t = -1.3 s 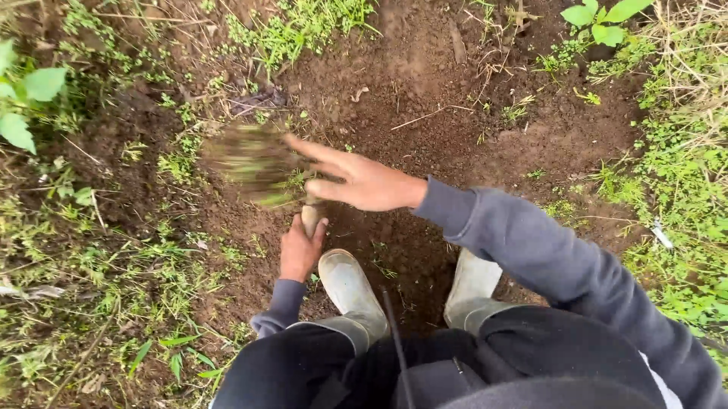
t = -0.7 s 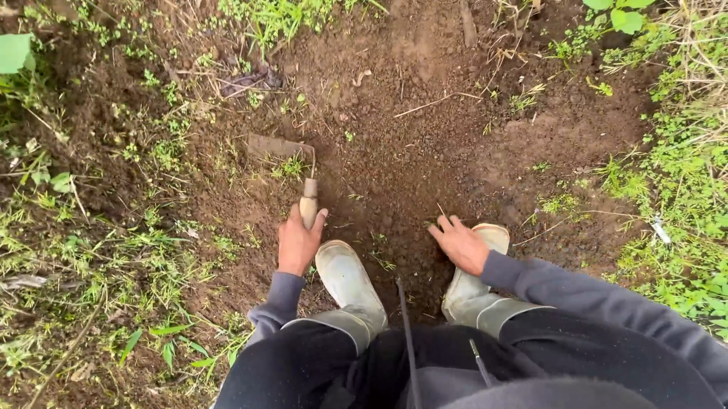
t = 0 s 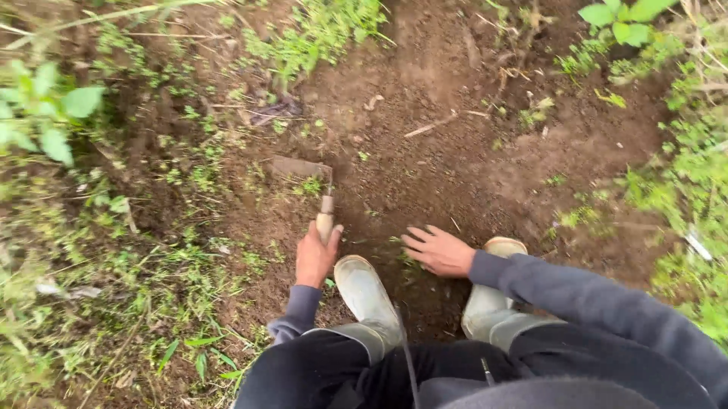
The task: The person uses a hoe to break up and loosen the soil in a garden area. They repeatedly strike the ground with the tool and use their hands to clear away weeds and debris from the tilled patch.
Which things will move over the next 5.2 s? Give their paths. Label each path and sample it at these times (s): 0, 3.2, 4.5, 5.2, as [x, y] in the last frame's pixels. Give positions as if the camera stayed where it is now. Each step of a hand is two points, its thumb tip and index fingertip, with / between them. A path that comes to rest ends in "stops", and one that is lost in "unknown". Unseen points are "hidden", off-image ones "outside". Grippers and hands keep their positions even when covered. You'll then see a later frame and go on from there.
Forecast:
small hand hoe with wooden handle: [326, 202] [334, 196] outside [474, 8]
left hand: [346, 229]/[328, 234] [346, 223]/[334, 224] outside [466, 38]/[445, 51]
right hand: [420, 266]/[406, 252] [461, 129]/[474, 113] [428, 115]/[438, 114] [450, 97]/[455, 106]

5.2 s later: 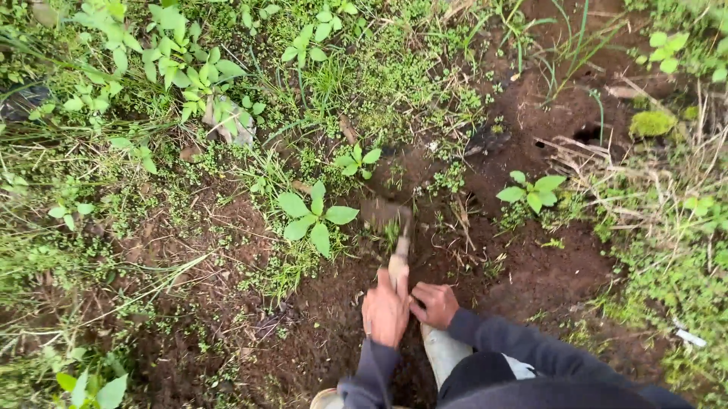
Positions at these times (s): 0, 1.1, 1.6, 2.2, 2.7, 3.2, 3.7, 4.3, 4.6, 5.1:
small hand hoe with wooden handle: [402, 245] [439, 124] [406, 215] [466, 132] [497, 101] [430, 192] [427, 163] [429, 153] [380, 248] [361, 193]
broad-leaved green weed plant: [316, 217] [316, 217] [316, 217] [316, 217] [316, 217] [316, 217] [316, 217] [316, 217] [317, 235] [303, 240]
left hand: [404, 275]/[391, 283] [440, 151]/[425, 155] [409, 242]/[400, 253] [446, 156]/[450, 140] [485, 120]/[469, 137] [420, 215]/[407, 223] [412, 188]/[408, 191] [407, 191]/[424, 155] [386, 276]/[378, 288] [367, 212]/[362, 220]
right hand: [410, 297]/[417, 300] [426, 307]/[425, 301] [419, 295]/[429, 304] [420, 292]/[422, 292] [429, 301]/[426, 296] [422, 296]/[426, 301] stops

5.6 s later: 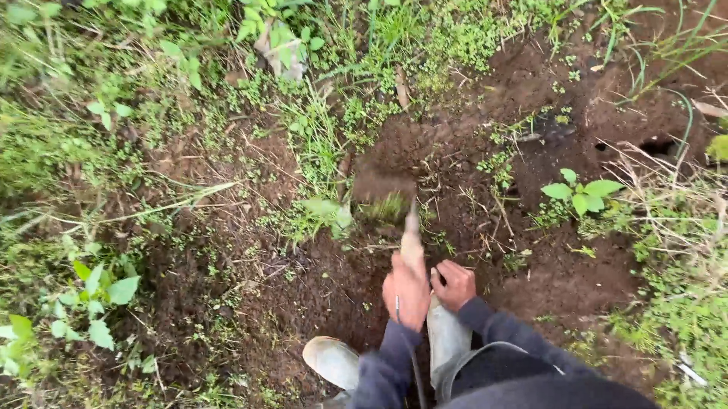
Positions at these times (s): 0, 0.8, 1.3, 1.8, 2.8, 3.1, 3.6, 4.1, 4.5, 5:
small hand hoe with wooden handle: [411, 222] [370, 270] [279, 299] [319, 281] [272, 296] [265, 298] [264, 297] [263, 298] [253, 298] [259, 297]
broad-leaved green weed plant: [326, 214] [324, 221] [319, 218] [309, 225] [321, 214] [337, 211] [375, 241] [376, 233] [385, 251] [223, 288]
left hand: [417, 258]/[403, 259] [364, 298]/[389, 321] [321, 318]/[318, 330] [362, 308]/[366, 315] [279, 316]/[283, 320] [275, 315]/[279, 318] [274, 317]/[277, 321] [271, 318]/[275, 320] [275, 307]/[281, 310] [283, 316]/[288, 319]
right hand: [432, 268]/[439, 276] [435, 239]/[436, 234] [325, 231]/[323, 204] [328, 256]/[326, 231] [326, 252]/[316, 218] [359, 227]/[350, 221] [381, 257]/[373, 252] [342, 284]/[359, 230] [392, 292]/[372, 263] [209, 321]/[199, 296]

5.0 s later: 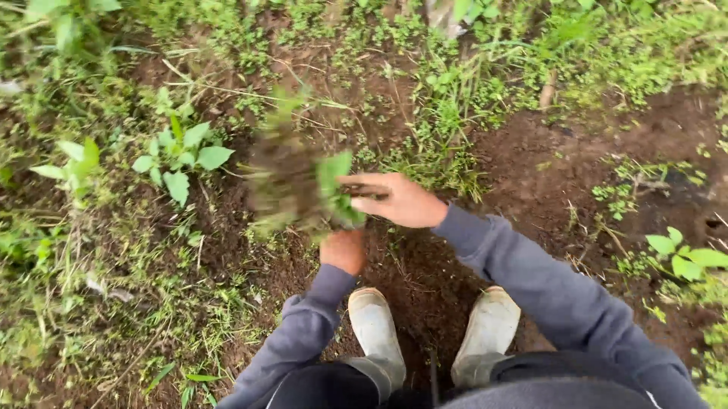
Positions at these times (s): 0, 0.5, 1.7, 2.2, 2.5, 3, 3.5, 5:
broad-leaved green weed plant: [337, 187] [289, 217] stops
small bright green leafy sprig: [284, 110] [255, 139] stops
right hand: [347, 202]/[336, 179] [407, 252]/[402, 234] [415, 253]/[411, 227] [425, 265]/[415, 254] [404, 264]/[396, 257] [474, 249]/[471, 236] [477, 277]/[465, 252] unknown

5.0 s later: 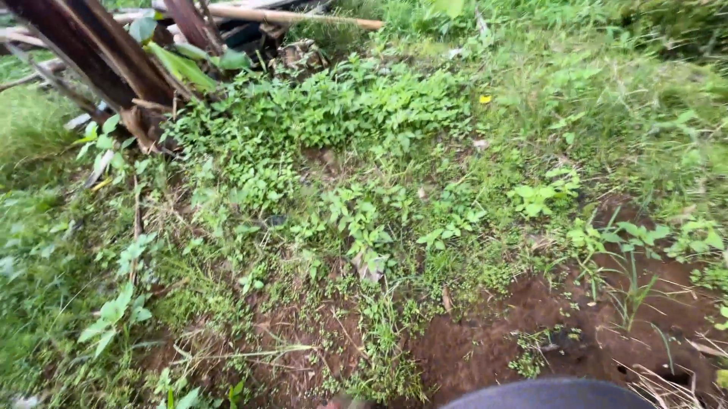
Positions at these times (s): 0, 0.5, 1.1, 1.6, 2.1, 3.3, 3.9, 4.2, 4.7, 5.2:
small hand hoe with wooden handle: hidden [414, 364] outside [429, 380] outside [420, 335] [406, 364] [410, 359] [422, 343] [403, 397]

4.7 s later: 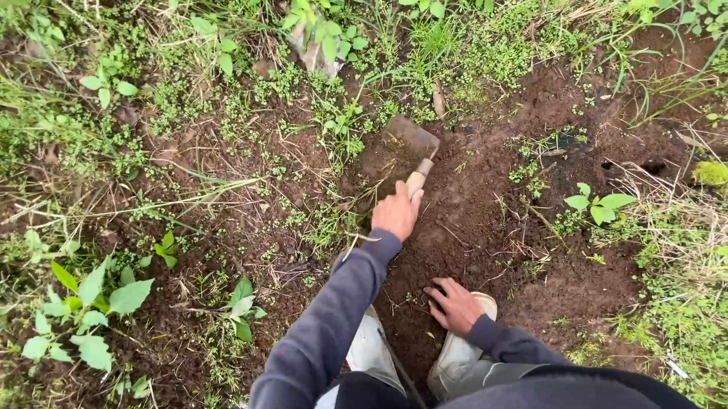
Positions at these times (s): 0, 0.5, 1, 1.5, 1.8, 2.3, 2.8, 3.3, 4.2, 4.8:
small hand hoe with wooden handle: [424, 166] [404, 234] [422, 188] [440, 193] [398, 198] [381, 171] [350, 173] [345, 124] [360, 178] [371, 153]
left hand: [418, 196]/[404, 202] [404, 265]/[379, 262] [421, 213]/[402, 219] [437, 222]/[414, 230] [398, 225]/[373, 228] [375, 200]/[357, 203] [353, 200]/[345, 187] [349, 146]/[344, 159] [365, 208]/[360, 214] [370, 176]/[369, 190]

